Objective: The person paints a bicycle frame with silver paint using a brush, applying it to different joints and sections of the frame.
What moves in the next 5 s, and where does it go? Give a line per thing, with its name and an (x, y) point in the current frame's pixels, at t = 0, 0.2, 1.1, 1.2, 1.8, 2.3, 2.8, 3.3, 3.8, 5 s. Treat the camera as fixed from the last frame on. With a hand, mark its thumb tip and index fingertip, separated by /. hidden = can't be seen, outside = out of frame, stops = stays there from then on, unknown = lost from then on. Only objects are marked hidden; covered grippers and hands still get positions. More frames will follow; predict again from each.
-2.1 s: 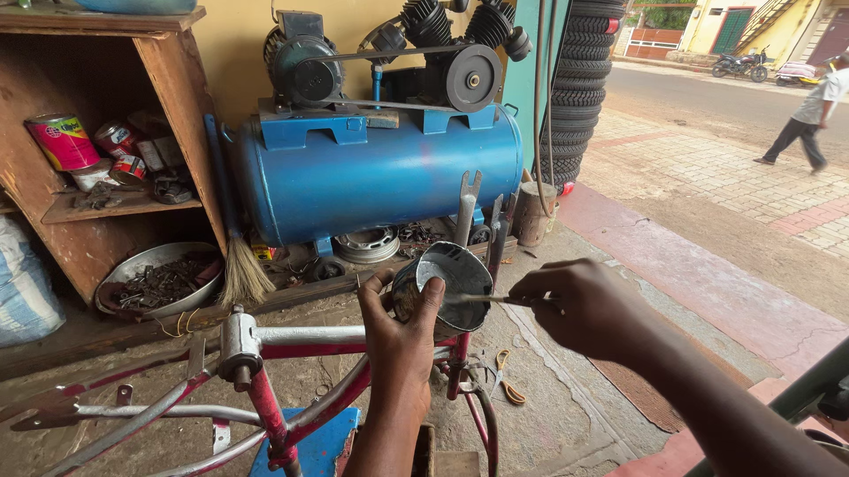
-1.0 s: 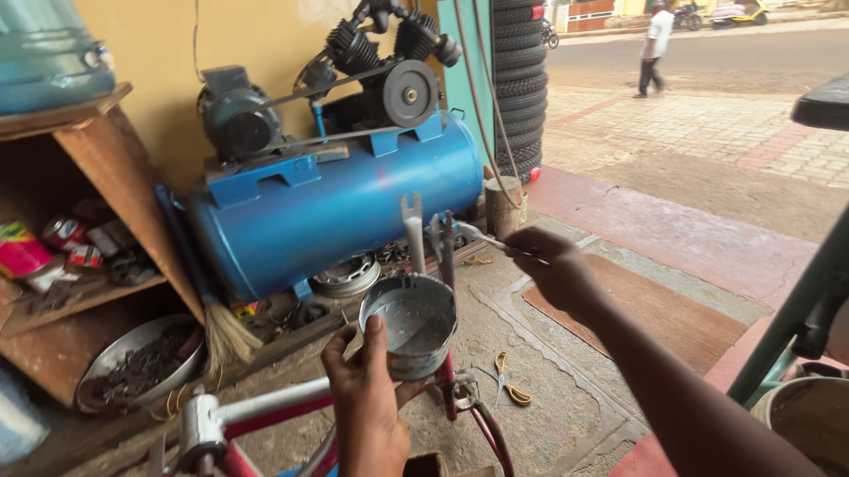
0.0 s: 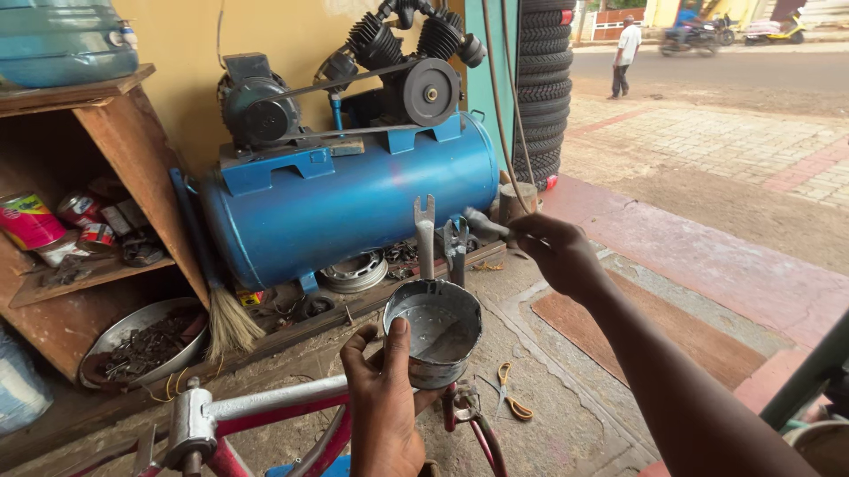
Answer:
small tin of silver paint: (432, 331) (434, 331) (427, 336) (429, 336) (417, 339) (414, 340) (406, 347) (408, 339) (408, 341) (409, 357)
toothbrush used as a paint brush: (507, 232) (502, 228) (490, 255) (488, 271) (502, 276) (488, 239) (467, 339) (506, 297) (495, 279) (489, 256)
left hand: (396, 314)/(377, 331) (397, 313)/(378, 330) (394, 321)/(376, 337) (396, 320)/(372, 335) (385, 326)/(356, 338) (386, 326)/(352, 332) (401, 340)/(349, 334) (378, 329)/(349, 344) (378, 327)/(347, 346) (377, 341)/(348, 357)
right hand: (518, 241)/(510, 231) (515, 239)/(507, 227) (508, 260)/(494, 252) (510, 272)/(495, 266) (522, 275)/(506, 275) (515, 249)/(500, 240) (499, 337)/(466, 337) (529, 318)/(511, 299) (512, 276)/(497, 270) (499, 264)/(488, 254)

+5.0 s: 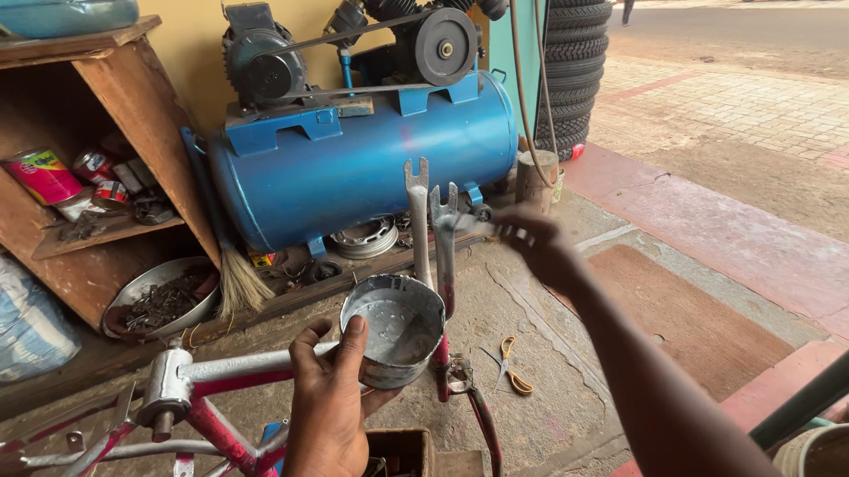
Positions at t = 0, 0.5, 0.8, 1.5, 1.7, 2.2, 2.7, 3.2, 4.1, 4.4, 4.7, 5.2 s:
small tin of silver paint: (391, 330) (383, 331) (381, 333) (374, 336) (368, 334) (346, 333) (300, 372) (296, 377) (334, 363) (333, 361) (333, 360) (323, 366)
toothbrush used as a paint brush: (491, 228) (484, 297) (491, 268) (470, 261) (464, 302) (499, 298) (407, 361) (428, 353) (486, 262) (484, 305) (492, 236) (461, 255)
left hand: (355, 311)/(329, 326) (349, 317)/(321, 326) (346, 316)/(319, 326) (337, 320)/(312, 329) (334, 318)/(305, 329) (311, 330)/(277, 334) (244, 373)/(247, 359) (248, 376)/(241, 364) (295, 358)/(269, 367) (294, 355)/(269, 362) (293, 355)/(266, 367) (284, 363)/(259, 374)
right hand: (500, 237)/(489, 225) (507, 292)/(493, 291) (514, 260)/(494, 263) (516, 285)/(486, 271) (488, 312)/(466, 293) (496, 336)/(500, 299) (401, 360)/(428, 337) (417, 361)/(437, 331) (493, 267)/(480, 228) (490, 299)/(469, 277) (506, 238)/(480, 215) (451, 289)/(449, 268)

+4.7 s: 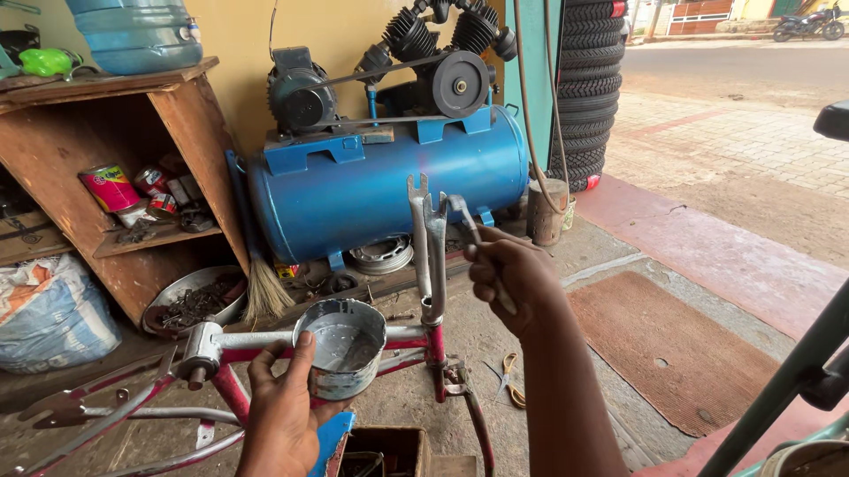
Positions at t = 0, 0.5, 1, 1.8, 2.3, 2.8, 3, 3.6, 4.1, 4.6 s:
small tin of silver paint: (340, 346) (331, 349) (350, 347) (353, 359) (346, 360) (351, 364) (352, 364) (344, 361) (339, 361) (351, 363)
toothbrush used as a paint brush: (479, 248) (453, 263) (431, 253) (402, 352) (484, 320) (402, 384) (405, 372) (430, 362) (447, 371) (450, 350)
left hand: (306, 335)/(285, 349) (299, 340)/(278, 353) (329, 345)/(327, 342) (345, 364)/(318, 339) (333, 359)/(312, 356) (352, 368)/(324, 347) (356, 369)/(325, 345) (342, 358)/(320, 356) (321, 365)/(312, 355) (324, 367)/(325, 355)
right hand: (490, 250)/(470, 231) (442, 291)/(442, 274) (443, 275)/(440, 263) (417, 358)/(414, 355) (484, 335)/(480, 324) (418, 387)/(413, 381) (422, 382)/(415, 373) (448, 378)/(442, 369) (437, 383)/(440, 372) (448, 363)/(448, 348)

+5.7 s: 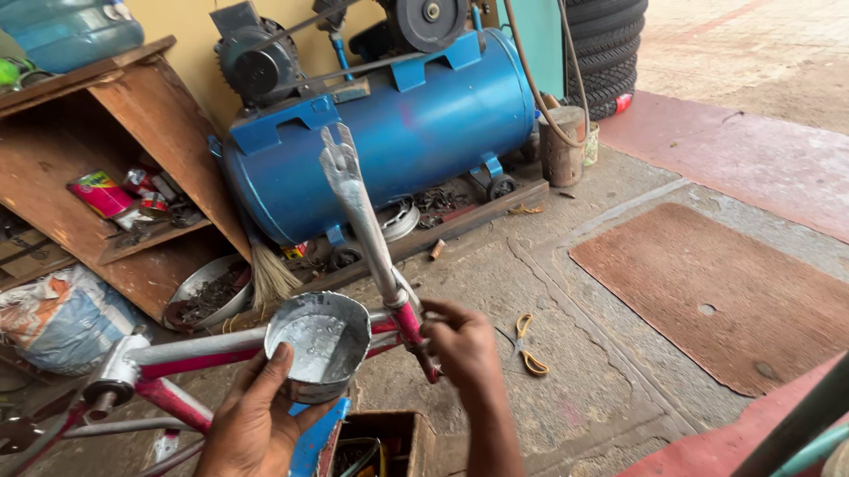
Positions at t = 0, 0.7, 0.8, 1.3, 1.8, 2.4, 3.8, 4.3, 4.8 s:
small tin of silver paint: (317, 344) (299, 350) (295, 350) (280, 357) (272, 360) (279, 357) (291, 358) (285, 362) (283, 364)
toothbrush used as a paint brush: (418, 310) (381, 294) (400, 287) (415, 322) (424, 332) (413, 351) (440, 338) (456, 342) (435, 342)
left hand: (283, 347)/(296, 341) (262, 348)/(278, 342) (257, 354)/(274, 340) (240, 366)/(260, 352) (231, 370)/(252, 354) (238, 368)/(256, 353) (248, 366)/(264, 357) (242, 367)/(265, 353) (239, 372)/(261, 354)
right hand: (429, 328)/(422, 301) (379, 322)/(391, 292) (388, 322)/(400, 293) (407, 339)/(418, 320) (436, 331)/(423, 331) (411, 372)/(415, 352) (447, 356)/(442, 344) (454, 362)/(463, 340) (429, 364)/(444, 341)

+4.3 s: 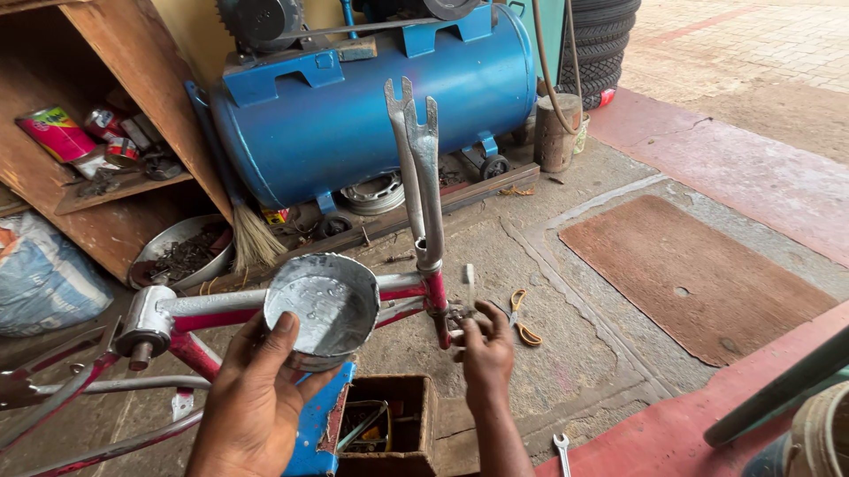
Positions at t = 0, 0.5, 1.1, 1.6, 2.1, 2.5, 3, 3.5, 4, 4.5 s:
toothbrush used as a paint brush: (471, 305) (450, 304) (419, 324) (458, 321) (450, 330) (442, 335) (435, 347) (455, 337) (452, 325) (456, 333)
right hand: (469, 324)/(477, 303) (446, 324)/(457, 304) (417, 318)/(430, 301) (450, 334)/(461, 320) (445, 342)/(451, 325) (437, 348)/(447, 336) (433, 362)/(440, 347) (466, 349)/(461, 345) (476, 317)/(462, 327) (458, 350)/(463, 335)

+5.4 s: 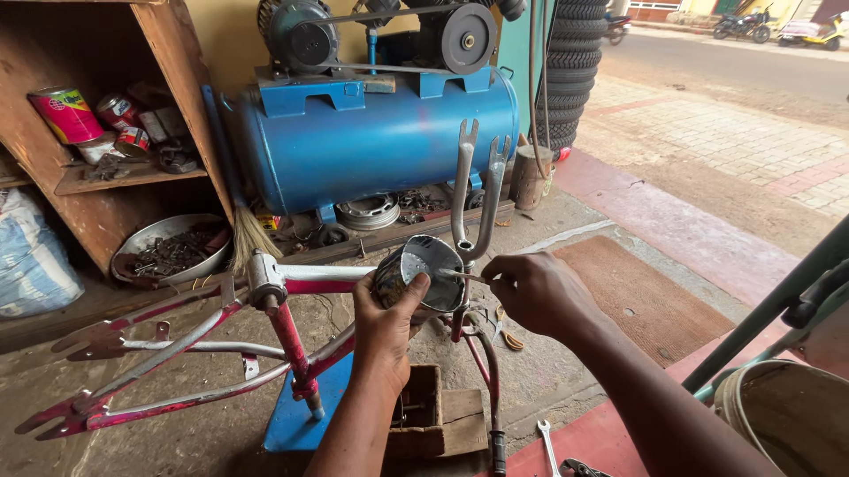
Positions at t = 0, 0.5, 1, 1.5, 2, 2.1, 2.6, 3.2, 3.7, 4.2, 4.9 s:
small tin of silver paint: (419, 276) (404, 279) (410, 277) (395, 273) (396, 274) (396, 274) (394, 273) (393, 274) (403, 278) (399, 270) (376, 268)
toothbrush used as a paint brush: (480, 280) (488, 277) (495, 290) (487, 307) (493, 286) (491, 302) (494, 289) (495, 293) (505, 303) (481, 308) (443, 313)
left hand: (424, 279)/(385, 275) (405, 271)/(369, 278) (398, 270)/(389, 274) (384, 270)/(365, 276) (382, 268)/(364, 279) (381, 268)/(361, 277) (381, 271)/(364, 274) (378, 274)/(358, 277) (382, 272)/(374, 281) (379, 267)/(373, 271) (353, 270)/(344, 274)
right hand: (497, 278)/(486, 279) (503, 281)/(495, 275) (506, 293)/(503, 287) (498, 301)/(493, 300) (502, 287)/(498, 285) (497, 294)/(493, 294) (504, 292)/(499, 289) (505, 294)/(501, 292) (515, 292)/(512, 281) (481, 317)/(484, 299) (434, 326)/(439, 316)

